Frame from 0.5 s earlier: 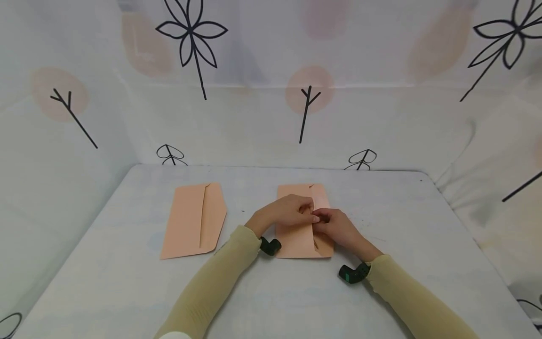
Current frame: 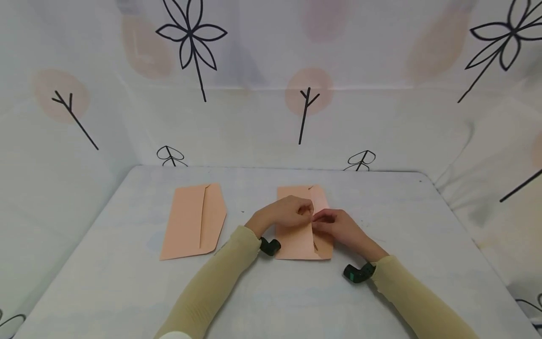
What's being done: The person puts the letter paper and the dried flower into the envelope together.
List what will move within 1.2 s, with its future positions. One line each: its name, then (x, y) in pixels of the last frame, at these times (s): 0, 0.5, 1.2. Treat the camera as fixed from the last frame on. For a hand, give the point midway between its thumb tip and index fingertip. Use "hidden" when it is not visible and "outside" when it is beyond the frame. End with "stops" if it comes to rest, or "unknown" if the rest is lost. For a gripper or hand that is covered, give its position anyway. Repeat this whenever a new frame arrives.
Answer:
right hand: (320, 225) (323, 238) (324, 237)

